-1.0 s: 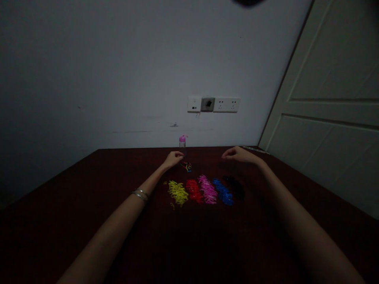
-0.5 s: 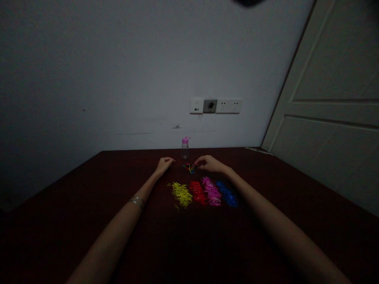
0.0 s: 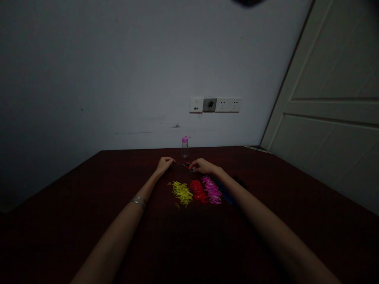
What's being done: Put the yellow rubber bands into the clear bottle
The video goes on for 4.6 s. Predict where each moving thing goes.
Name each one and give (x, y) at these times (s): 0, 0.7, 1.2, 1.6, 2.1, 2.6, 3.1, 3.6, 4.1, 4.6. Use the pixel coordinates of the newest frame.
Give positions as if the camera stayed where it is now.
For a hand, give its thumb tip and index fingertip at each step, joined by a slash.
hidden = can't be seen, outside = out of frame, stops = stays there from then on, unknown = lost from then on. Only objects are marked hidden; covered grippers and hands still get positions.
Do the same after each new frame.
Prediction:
yellow rubber band: hidden hidden (190, 168) (190, 169) (191, 170) (179, 179) hidden hidden hidden hidden
blue rubber band: (191, 171) (215, 177) hidden hidden hidden hidden hidden hidden hidden hidden
left hand: (173, 161)/(176, 163) (173, 161)/(175, 163) (172, 159)/(175, 162) (191, 169)/(187, 170) (188, 171)/(189, 172) (176, 175)/(177, 177) (175, 162)/(174, 166) stops
right hand: (197, 170)/(190, 170) (220, 175)/(215, 177) (223, 169)/(218, 169) (220, 166)/(218, 167) (220, 167)/(217, 168) (220, 167)/(217, 168) (206, 170)/(201, 169) (195, 169)/(192, 168) stops

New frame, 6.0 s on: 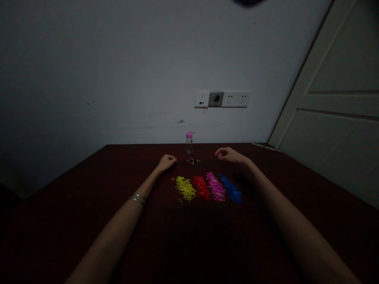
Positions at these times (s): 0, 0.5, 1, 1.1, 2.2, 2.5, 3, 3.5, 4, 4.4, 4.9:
blue rubber band: (198, 165) (198, 165) (198, 165) (198, 165) (198, 165) (198, 165) (198, 165) (197, 164) (198, 164) (219, 170) hidden
left hand: (176, 159)/(177, 163) (191, 164)/(191, 163) (191, 163)/(191, 166) (191, 163)/(191, 166) (198, 167)/(195, 168) (177, 152)/(178, 157) stops
right hand: (220, 160)/(216, 157) (238, 158)/(236, 157) (237, 160)/(234, 159) (236, 160)/(234, 159) (236, 161)/(234, 160) (236, 161)/(234, 161) (228, 159)/(226, 157) (202, 167)/(196, 167) (203, 164)/(197, 164) (222, 168)/(216, 167) (233, 160)/(232, 161)

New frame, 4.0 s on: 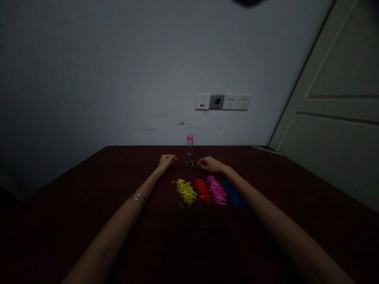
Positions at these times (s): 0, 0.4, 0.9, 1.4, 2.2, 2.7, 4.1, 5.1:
blue rubber band: (198, 166) (220, 172) hidden hidden hidden hidden hidden hidden
left hand: (175, 155)/(177, 160) (176, 155)/(176, 160) (176, 155)/(177, 161) (184, 162)/(184, 162) (195, 160)/(195, 160) (237, 175)/(237, 172) (176, 153)/(178, 157) (176, 153)/(177, 156)
right hand: (203, 167)/(198, 166) (223, 170)/(217, 170) (234, 162)/(233, 164) (239, 162)/(238, 165) (240, 164)/(238, 165) (241, 163)/(238, 164) (206, 163)/(201, 160) (188, 177)/(180, 175)

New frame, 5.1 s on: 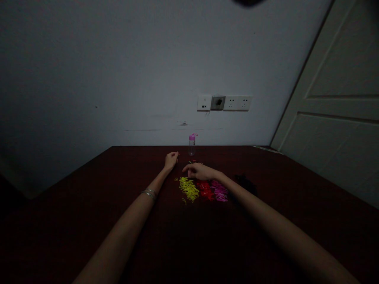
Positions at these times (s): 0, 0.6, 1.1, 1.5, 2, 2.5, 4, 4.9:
left hand: (178, 152)/(179, 156) (180, 154)/(181, 157) (180, 155)/(181, 157) (183, 159)/(185, 159) (198, 165)/(195, 164) (193, 163)/(193, 164) (185, 161)/(188, 157) (178, 157)/(178, 159)
right hand: (191, 175)/(183, 173) (200, 171)/(192, 169) (207, 164)/(202, 164) (235, 164)/(231, 162) stops

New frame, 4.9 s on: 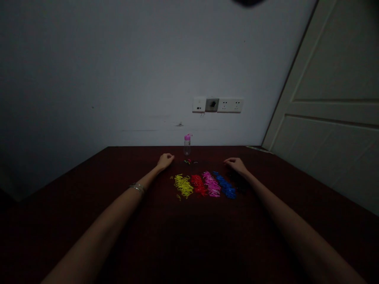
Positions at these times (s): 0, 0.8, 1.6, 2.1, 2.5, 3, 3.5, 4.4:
left hand: (174, 156)/(174, 159) (169, 157)/(171, 160) (170, 158)/(171, 161) (171, 158)/(172, 162) (171, 158)/(172, 162) (179, 163)/(178, 163) (187, 163)/(186, 161) (186, 162)/(186, 161)
right hand: (228, 162)/(225, 162) (192, 164)/(191, 163) (196, 160)/(192, 157) (210, 157)/(206, 151) (232, 171)/(225, 168) (236, 166)/(234, 166) (237, 166)/(234, 166) (221, 165)/(217, 164)

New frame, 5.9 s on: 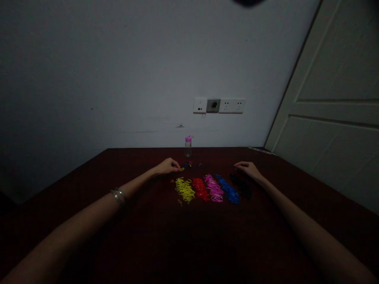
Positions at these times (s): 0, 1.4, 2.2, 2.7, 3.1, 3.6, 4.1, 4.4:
pink rubber band: (200, 165) (200, 165) (200, 165) (209, 174) hidden hidden hidden hidden
left hand: (179, 171)/(180, 172) (174, 155)/(176, 161) (174, 156)/(176, 162) (174, 157)/(176, 162) (175, 157)/(177, 162) (185, 165)/(182, 166) (192, 167)/(189, 167) (188, 167)/(187, 167)
right hand: (237, 167)/(234, 167) (220, 165)/(217, 165) (205, 164)/(197, 160) (216, 172)/(206, 171) (229, 166)/(223, 163) (240, 171)/(233, 167) stops

